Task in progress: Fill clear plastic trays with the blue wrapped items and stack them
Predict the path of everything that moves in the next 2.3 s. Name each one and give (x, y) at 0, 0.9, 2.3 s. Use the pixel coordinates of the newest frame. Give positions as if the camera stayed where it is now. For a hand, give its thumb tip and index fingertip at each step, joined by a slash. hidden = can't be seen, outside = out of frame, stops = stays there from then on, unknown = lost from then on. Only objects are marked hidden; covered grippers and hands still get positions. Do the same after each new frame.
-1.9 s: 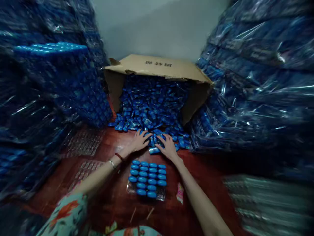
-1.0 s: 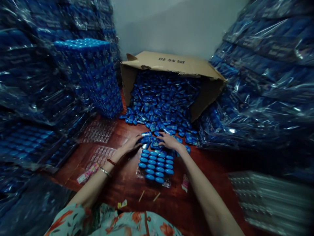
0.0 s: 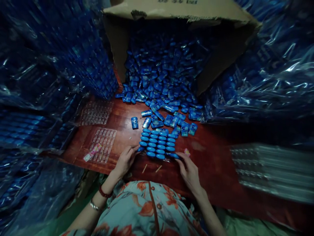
blue wrapped item: (139, 149) (140, 149) (127, 155)
blue wrapped item: (173, 155) (168, 155) (177, 165)
left hand: (136, 153)/(140, 148) (135, 143)/(139, 137) (128, 155)/(129, 149)
right hand: (178, 160)/(176, 154) (178, 153)/(169, 147) (177, 161)/(178, 157)

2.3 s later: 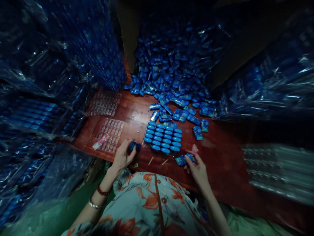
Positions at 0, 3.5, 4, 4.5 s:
clear tray filled with blue items: (163, 138) outside outside outside
tall stack of filled trays: (96, 39) (96, 39) (88, 34) (96, 40)
right hand: (185, 155)/(185, 151) outside outside outside

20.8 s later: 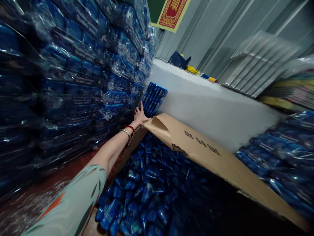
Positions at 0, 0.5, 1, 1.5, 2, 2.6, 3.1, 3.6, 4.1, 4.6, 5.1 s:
empty clear plastic tray: hidden (54, 215) (41, 213) outside hidden hidden hidden hidden hidden hidden hidden
left hand: (148, 118)/(141, 102) (133, 121)/(133, 113) (45, 223)/(41, 195) outside/(53, 203) unknown

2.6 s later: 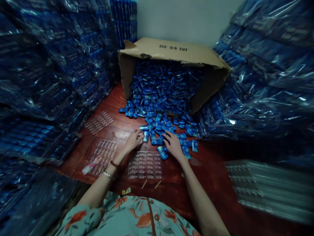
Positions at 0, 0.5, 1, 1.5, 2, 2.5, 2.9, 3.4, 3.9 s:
empty clear plastic tray: (145, 165) (145, 165) (145, 165) (145, 165) (143, 171) (142, 170) (141, 173) stops
blue wrapped item: (146, 136) (140, 135) (131, 149) (133, 157) (133, 154) (136, 152) (138, 157) hidden hidden
blue wrapped item: hidden hidden (166, 147) (158, 165) (159, 168) (157, 167) (157, 166) (147, 158) (146, 159)
left hand: (144, 136)/(144, 132) (145, 138)/(142, 132) (132, 146)/(129, 142) (132, 154)/(131, 149) (133, 157)/(133, 150) (137, 152)/(137, 146) (135, 158)/(139, 159) (134, 161)/(140, 161) (137, 161)/(145, 151)
right hand: (165, 138)/(162, 133) (164, 137)/(162, 132) (163, 148)/(164, 147) (160, 165)/(161, 162) (159, 170)/(158, 166) (159, 169)/(158, 168) (159, 169)/(157, 168) (151, 162)/(150, 162) (150, 161)/(149, 155)

